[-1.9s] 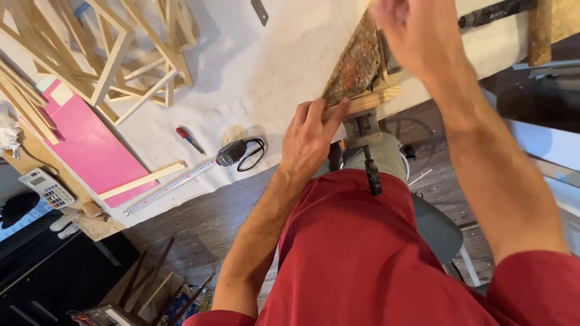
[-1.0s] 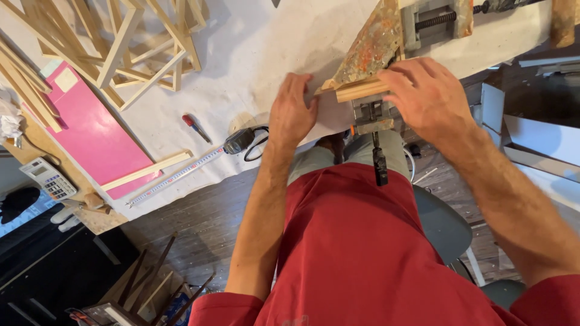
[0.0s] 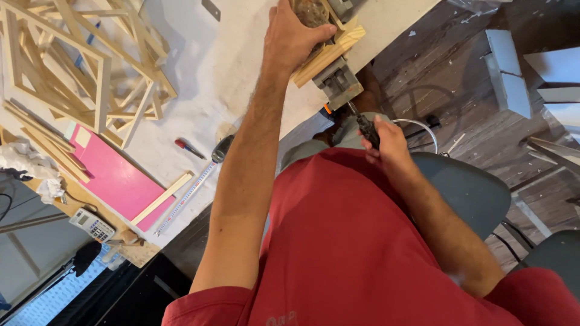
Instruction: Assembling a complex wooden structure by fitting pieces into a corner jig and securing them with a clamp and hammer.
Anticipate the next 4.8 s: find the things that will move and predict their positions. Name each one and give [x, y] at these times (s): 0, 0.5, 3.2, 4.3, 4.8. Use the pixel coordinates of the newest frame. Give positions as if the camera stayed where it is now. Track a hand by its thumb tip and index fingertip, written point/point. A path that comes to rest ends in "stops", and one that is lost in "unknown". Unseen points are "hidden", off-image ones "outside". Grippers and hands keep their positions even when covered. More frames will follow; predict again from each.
paint-spattered triangular corner jig: [311, 12] [314, 19] [316, 32] [294, 38] [295, 27]
grey screw clamp with black handle: [341, 89] [339, 92] [329, 100] stops
grey screw clamp with black handle: [343, 5] [341, 8] [374, 28] [351, 22] [347, 15]
short pine spacer block: [328, 56] [334, 54] [320, 69] stops
long thin wooden strip: [333, 14] [331, 18] outside outside outside
short thin wooden strip: hidden hidden [280, 90] [280, 90] [302, 75]
left hand: [333, 30]/outside [338, 30]/outside outside outside [323, 28]/[301, 14]
right hand: [375, 118]/[359, 136] [368, 115]/[351, 137] outside outside outside

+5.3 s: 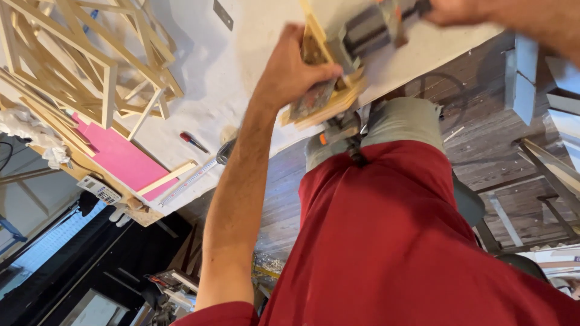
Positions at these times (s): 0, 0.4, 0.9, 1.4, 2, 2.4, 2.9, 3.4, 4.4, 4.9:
paint-spattered triangular corner jig: [314, 86] [339, 69] [342, 56] [341, 57] [335, 55] [334, 56] [336, 55] [343, 51] [352, 51] [350, 50]
grey screw clamp with black handle: [341, 129] [374, 120] [376, 119] [378, 122] [388, 116] [386, 114] [383, 116] [418, 153] stops
grey screw clamp with black handle: [373, 34] [378, 17] stops
short pine spacer block: [332, 107] [362, 92] [366, 91] [366, 91] [366, 91] [366, 91] [366, 91] [365, 93] [349, 109] [361, 101]
long thin wooden strip: [314, 25] [340, 21] [347, 22] stops
short thin wooden strip: [330, 101] [350, 92] [364, 85] [364, 82] [358, 84] [359, 85] [359, 83] [365, 83] [355, 98] [367, 87]
left hand: [344, 72]/[319, 41] [362, 51]/[335, 35] [330, 141]/[336, 98] [319, 105]/[346, 92] [321, 107]/[343, 91] [327, 107]/[343, 92] [325, 109]/[345, 94] [329, 107]/[351, 92] [326, 104]/[355, 91] [346, 93]/[357, 87]

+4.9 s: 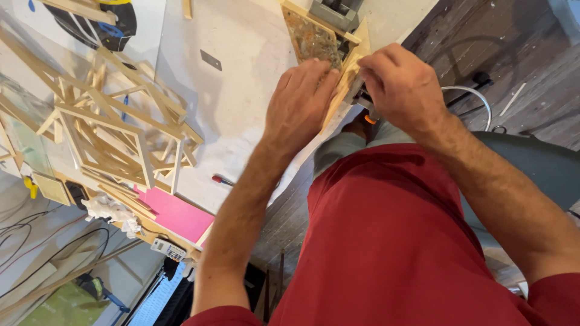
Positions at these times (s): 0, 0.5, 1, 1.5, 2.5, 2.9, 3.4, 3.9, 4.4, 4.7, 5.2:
paint-spattered triangular corner jig: [313, 42] [301, 18] [331, 33] [329, 34] [329, 33] [299, 3] [294, 2] [294, 2] [297, 3] [297, 8] [293, 8]
grey screw clamp with black handle: [365, 101] [377, 99] [378, 95] [377, 94] [364, 93] [363, 95] [361, 98] [358, 96] [372, 91] [365, 97] [380, 90]
short thin wooden strip: [344, 69] hidden hidden hidden hidden [347, 56] stops
left hand: [327, 83]/[334, 73] [352, 54]/[347, 55] [347, 54]/[352, 60] [349, 52]/[355, 59] [351, 46]/[354, 51] [356, 48]/[355, 49] [350, 50]/[354, 48] [348, 44]/[356, 49] [351, 48]/[358, 52] stops
right hand: [362, 71]/[363, 62] [385, 124]/[390, 123] [377, 103]/[384, 103] [376, 103]/[385, 102] [393, 136]/[416, 135] [391, 137]/[415, 135] [388, 142]/[411, 137] [387, 140]/[409, 137] [402, 131]/[416, 144] [377, 127]/[392, 126] [403, 90]/[392, 45]

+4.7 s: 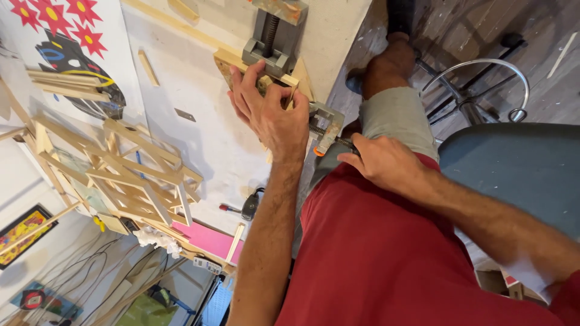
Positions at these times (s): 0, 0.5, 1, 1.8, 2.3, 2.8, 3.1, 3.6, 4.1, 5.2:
paint-spattered triangular corner jig: [227, 71] [224, 71] [226, 71] [233, 71] [233, 90] [218, 104] [206, 105] [223, 122] stops
grey screw clamp with black handle: [325, 125] [326, 125] [326, 125] [326, 125] [319, 146] [293, 153] [283, 156] [279, 149] [280, 144] [280, 144]
grey screw clamp with black handle: [275, 31] [275, 31] [275, 31] [275, 31] [283, 30] [256, 48] [243, 59] [235, 73] stops
short pine spacer block: hidden hidden [270, 157] [270, 157] [258, 171] [237, 170] [230, 170] [245, 153] stops
long thin wooden strip: [205, 39] [205, 39] [205, 39] [205, 39] [199, 73] [179, 79] [160, 75] [169, 78] stops
short thin wooden strip: [290, 98] [290, 93] [291, 94] [292, 92] [263, 158] [239, 162] [230, 164] [241, 148] stops
strip of dark metal V-nails: hidden hidden hidden hidden hidden hidden outside [255, 74] [297, 155] [312, 159]
left hand: [285, 94]/[290, 100] [286, 95]/[288, 98] [288, 95]/[289, 98] [286, 104]/[276, 88] [282, 106]/[258, 88] [259, 118]/[236, 100] [252, 121]/[223, 103] [306, 161]/[316, 168] [281, 179]/[267, 174] [279, 195]/[271, 191]
right hand: [339, 156]/[360, 148] [344, 124]/[325, 82] [338, 99]/[305, 83] [349, 71]/[339, 51] [391, 135]/[419, 148] [398, 117]/[426, 131] [297, 22]/[334, 13] [236, 31]/[237, 11] [294, 156]/[287, 135] [301, 172]/[300, 169]

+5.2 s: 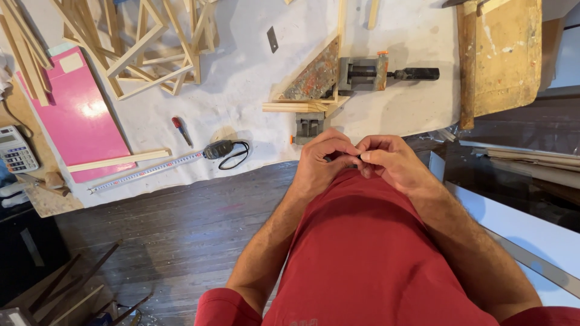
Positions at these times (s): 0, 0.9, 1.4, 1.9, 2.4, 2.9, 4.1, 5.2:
paint-spattered triangular corner jig: [316, 78] [316, 78] [316, 78] [307, 83] [307, 83] [305, 82] [306, 88] [302, 84]
grey screw clamp with black handle: [309, 129] [309, 129] [309, 129] [316, 132] [324, 133] [320, 132] [333, 143] [322, 135]
grey screw clamp with black handle: [369, 72] [369, 72] [369, 72] [356, 61] [350, 59] [348, 59] [346, 56] [343, 52]
short pine spacer block: [295, 109] [295, 109] [295, 109] [299, 115] [308, 114] [303, 114] [307, 123] [307, 115]
long thin wooden strip: [342, 25] [342, 25] [342, 25] [319, 30] [313, 31] [312, 28] [291, 28] [294, 17]
short thin wooden strip: [297, 103] [297, 103] [297, 103] [298, 110] [306, 109] [302, 109] [305, 119] [304, 112]
strip of dark metal V-nails: [359, 157] [400, 104] stops
small metal V-nail: hidden [354, 160] [363, 142] [379, 134] [382, 104] [385, 73] stops
left hand: [362, 157]/[359, 151] [354, 156]/[348, 154] [319, 134]/[319, 134] [294, 120]/[274, 106] [297, 120]/[282, 108] [297, 122]/[280, 111] [288, 137]/[276, 118] [298, 121]/[277, 115]
right hand: [362, 157]/[360, 155] [361, 151]/[357, 150] [362, 144]/[363, 140] [375, 136]/[379, 129] [403, 105]/[408, 101] [341, 172]/[340, 164] [351, 168]/[339, 172] [338, 158]/[336, 174]

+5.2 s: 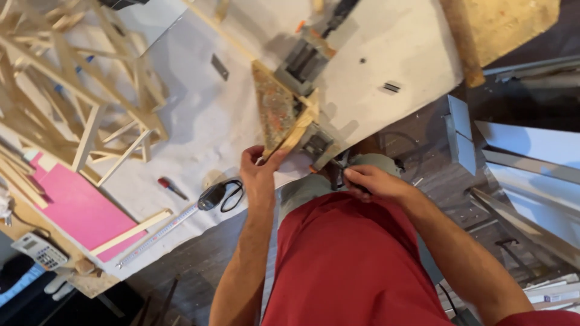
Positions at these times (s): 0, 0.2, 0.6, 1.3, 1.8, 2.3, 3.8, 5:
grey screw clamp with black handle: [319, 147] [318, 148] [319, 144] [322, 143] [325, 142] stops
short pine spacer block: [295, 136] [293, 136] [292, 134] [292, 133] [293, 133] [287, 139] [284, 142] [288, 134]
left hand: [285, 150]/[262, 148] [283, 149]/[261, 150] [283, 147]/[263, 146] [284, 145]/[268, 144] [288, 146]/[266, 145] [267, 143]/[262, 147] [274, 143]/[269, 148] [283, 148]/[272, 143]
right hand: [343, 169]/[347, 186] [341, 169]/[346, 183] [340, 169]/[342, 173] [343, 170]/[350, 171] [346, 168]/[356, 170] [348, 168]/[355, 171] [354, 162]/[361, 166] [350, 162]/[356, 173]

